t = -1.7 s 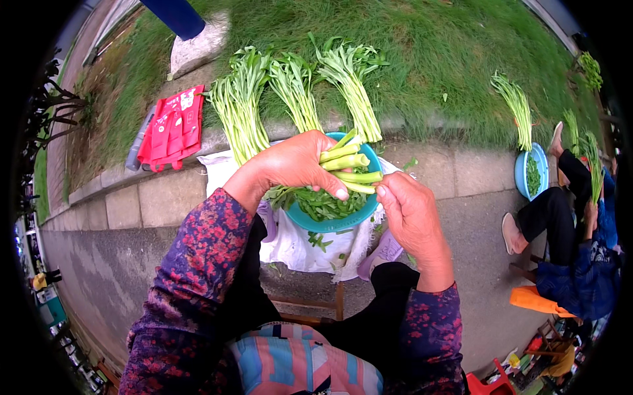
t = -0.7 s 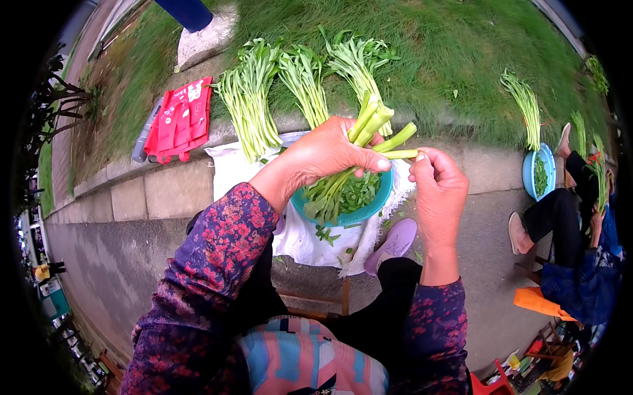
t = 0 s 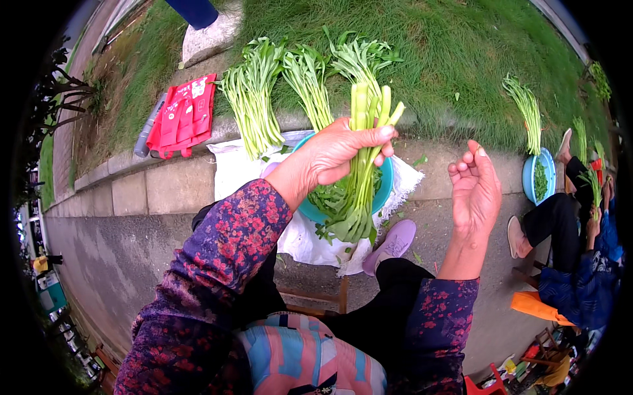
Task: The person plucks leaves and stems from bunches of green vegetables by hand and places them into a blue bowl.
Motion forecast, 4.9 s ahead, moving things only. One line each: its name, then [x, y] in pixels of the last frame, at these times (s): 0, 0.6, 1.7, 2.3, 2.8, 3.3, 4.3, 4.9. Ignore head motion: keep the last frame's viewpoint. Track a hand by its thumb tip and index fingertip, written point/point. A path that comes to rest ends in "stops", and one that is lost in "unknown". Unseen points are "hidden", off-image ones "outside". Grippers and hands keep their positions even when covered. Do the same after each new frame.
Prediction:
bunch of green water spinach stalks: [364, 160] [365, 160] [374, 156] [362, 153] [368, 177] [374, 187] [367, 176] [343, 152]
left hand: [390, 130]/[393, 134] [380, 111]/[387, 117] [389, 129]/[398, 118] [382, 129]/[387, 112] [394, 173]/[404, 166] [402, 183]/[407, 180] [389, 169]/[409, 164] [382, 146]/[378, 141]
right hand: [481, 150]/[471, 142] [410, 159]/[407, 157] [361, 166]/[387, 137] [358, 184]/[385, 138] [396, 156]/[402, 158] [402, 152]/[403, 156] [427, 151]/[421, 144] [439, 149]/[436, 145]

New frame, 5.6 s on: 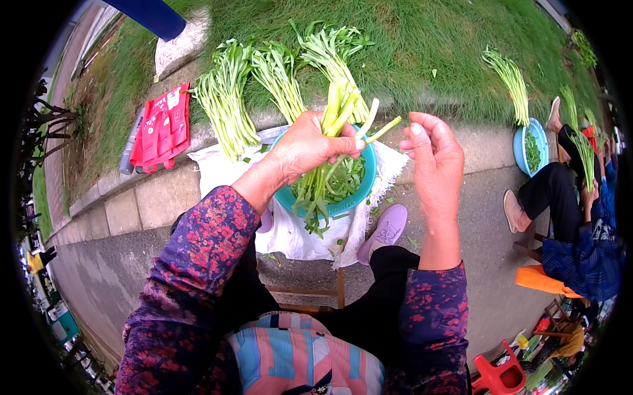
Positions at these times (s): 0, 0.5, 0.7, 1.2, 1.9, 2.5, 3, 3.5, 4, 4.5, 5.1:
bunch of green water spinach stalks: [324, 158] [308, 146] [304, 143] [305, 142] [303, 135] [301, 133] [337, 154] [346, 167] [348, 174] [344, 167] [352, 172]
left hand: [364, 146]/[355, 144] [346, 152]/[341, 142] [341, 145]/[335, 139] [344, 149]/[334, 142] [342, 124]/[333, 128] [312, 88]/[326, 88] [371, 144]/[371, 143] [376, 166]/[381, 161] [382, 172]/[389, 166] [371, 153]/[377, 150] [380, 173]/[384, 157]
right hand: [412, 127]/[411, 122] [395, 145]/[393, 137] [390, 148]/[390, 141] [393, 144]/[392, 141] [444, 122]/[436, 118] [386, 145]/[383, 138] [377, 138]/[375, 131] [382, 140]/[381, 141] [377, 142]/[385, 152] [367, 146]/[373, 149] [365, 139]/[381, 148]

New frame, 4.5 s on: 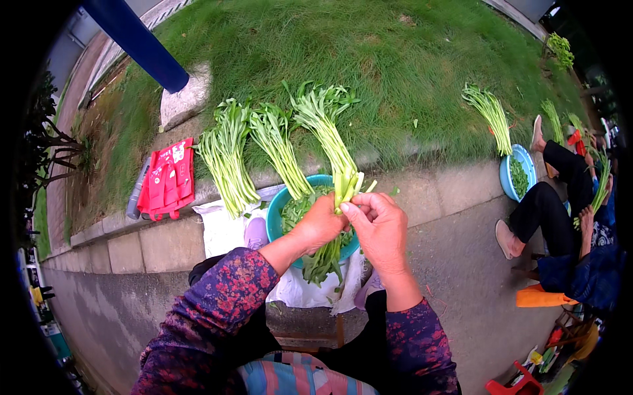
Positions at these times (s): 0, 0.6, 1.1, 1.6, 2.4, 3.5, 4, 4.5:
bunch of green water spinach stalks: [332, 225] [339, 228] [348, 225] [352, 225] [349, 227] [341, 228] [328, 215] [327, 213]
left hand: [356, 210]/[362, 207] [365, 228]/[368, 212] [363, 201]/[372, 204] [365, 212]/[370, 202] [363, 205]/[374, 207] [358, 218]/[372, 209] [336, 205]/[357, 196] [350, 200]/[358, 201]
right hand: [350, 207]/[356, 208] [349, 201]/[363, 207] [372, 192]/[374, 199] [375, 192]/[377, 191] [368, 201]/[371, 200] [541, 312]/[508, 346] unknown

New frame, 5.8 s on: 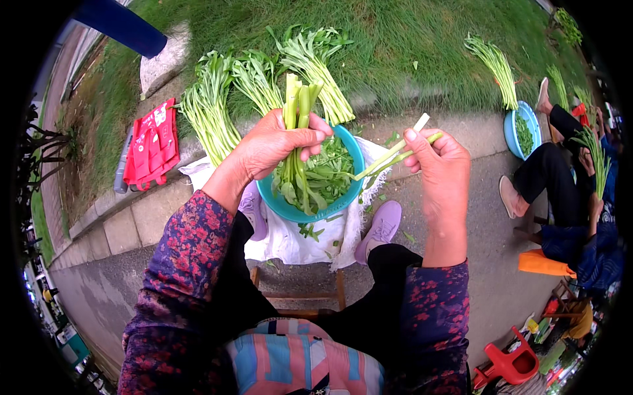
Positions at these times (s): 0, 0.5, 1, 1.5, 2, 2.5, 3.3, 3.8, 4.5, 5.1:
bunch of green water spinach stalks: [296, 143] [321, 165] [305, 154] [286, 145] [284, 140] [274, 134] [315, 160] [300, 150] [317, 167] [313, 155]
left hand: [324, 137]/[329, 132] [361, 162]/[359, 153] [341, 156]/[334, 154] [322, 152]/[317, 148] [320, 142]/[313, 139] [298, 117]/[296, 117] [349, 154]/[351, 145] [336, 131]/[334, 135] [351, 140]/[354, 144] [347, 138]/[347, 139]
right hand: [407, 131]/[408, 137] [367, 141]/[373, 146] [390, 135]/[388, 123] [370, 157]/[373, 152] [367, 139]/[368, 140] [389, 114]/[383, 113] [354, 131]/[349, 124] [379, 120]/[371, 123] [366, 132]/[355, 135] [366, 126]/[369, 124]

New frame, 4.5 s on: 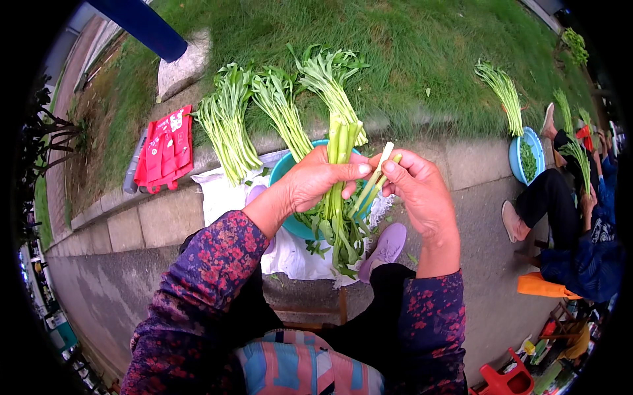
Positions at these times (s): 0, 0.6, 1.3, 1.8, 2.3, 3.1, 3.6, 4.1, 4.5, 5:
bunch of green water spinach stalks: [336, 190] [333, 178] [285, 148] [349, 193] [349, 190] [347, 189] [307, 145] [285, 137] [315, 165] [317, 167]
left hand: [370, 167]/[372, 170] [366, 165]/[366, 165] [296, 115]/[304, 112] [368, 182]/[383, 181] [379, 185]/[377, 181] [380, 182]/[376, 186] [295, 100]/[312, 99] [283, 94]/[297, 96] [351, 163]/[342, 162] [350, 179]/[341, 170]
right hand: [385, 161]/[374, 163] [385, 155]/[387, 153] [410, 157]/[404, 150] [382, 159]/[387, 154] [388, 153]/[391, 154] [394, 152]/[392, 154] [405, 150]/[400, 149] [396, 153]/[392, 166] [401, 153]/[401, 147] [389, 163]/[389, 158]

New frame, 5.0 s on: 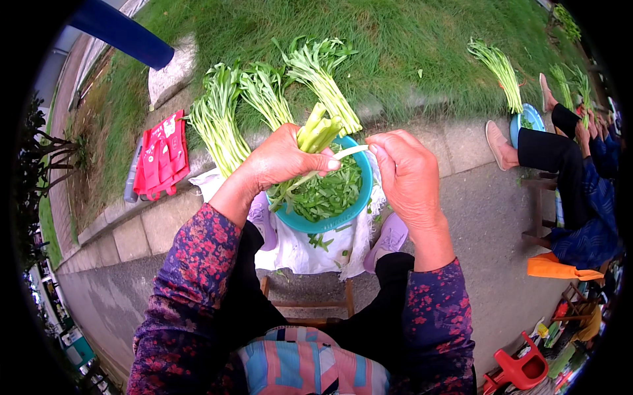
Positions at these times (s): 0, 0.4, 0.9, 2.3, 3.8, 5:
bunch of green water spinach stalks: [302, 158] [296, 157] [291, 149] [337, 181] [291, 135] [302, 135]
left hand: [338, 167]/[329, 160] [331, 171]/[324, 160] [322, 137]/[321, 135] [368, 178]/[368, 174] [313, 137]/[321, 122] [328, 133]/[333, 118]
right hand: [377, 147]/[377, 142] [370, 157]/[374, 155] [407, 128]/[403, 129] [362, 153]/[361, 147] [370, 146]/[366, 141] [361, 142]/[362, 147]

